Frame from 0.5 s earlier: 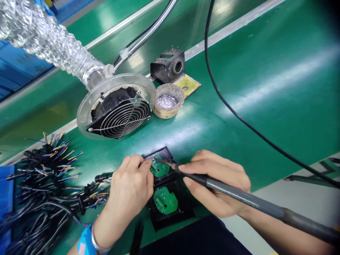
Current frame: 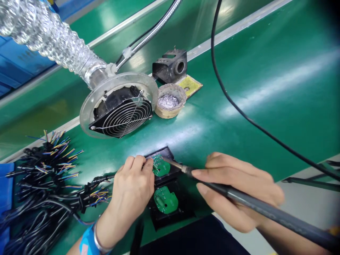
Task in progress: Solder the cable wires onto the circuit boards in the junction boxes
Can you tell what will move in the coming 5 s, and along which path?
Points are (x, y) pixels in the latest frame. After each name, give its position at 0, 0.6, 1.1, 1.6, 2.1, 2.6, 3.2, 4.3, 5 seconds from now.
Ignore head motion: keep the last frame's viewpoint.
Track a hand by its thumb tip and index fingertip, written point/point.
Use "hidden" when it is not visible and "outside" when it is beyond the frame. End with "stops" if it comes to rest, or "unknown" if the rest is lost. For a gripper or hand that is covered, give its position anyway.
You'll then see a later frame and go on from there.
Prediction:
soldering iron with dark grey handle: (242, 198) (230, 188) (200, 189) (244, 191) (238, 187) (232, 196) (230, 195) (209, 191) (263, 194)
left hand: (148, 167)/(151, 159) (147, 168)/(150, 164) (148, 165)/(152, 163) (147, 166)/(150, 165) (148, 165)/(153, 164) (148, 165)/(153, 164) (149, 167)/(154, 164) (152, 170)/(153, 172) (156, 167)/(157, 169)
right hand: (202, 179)/(193, 179) (188, 156)/(183, 150) (178, 168)/(166, 159) (203, 180)/(189, 172) (201, 178)/(184, 172) (200, 183)/(182, 178) (197, 175)/(188, 165) (183, 170)/(174, 162) (217, 182)/(204, 169)

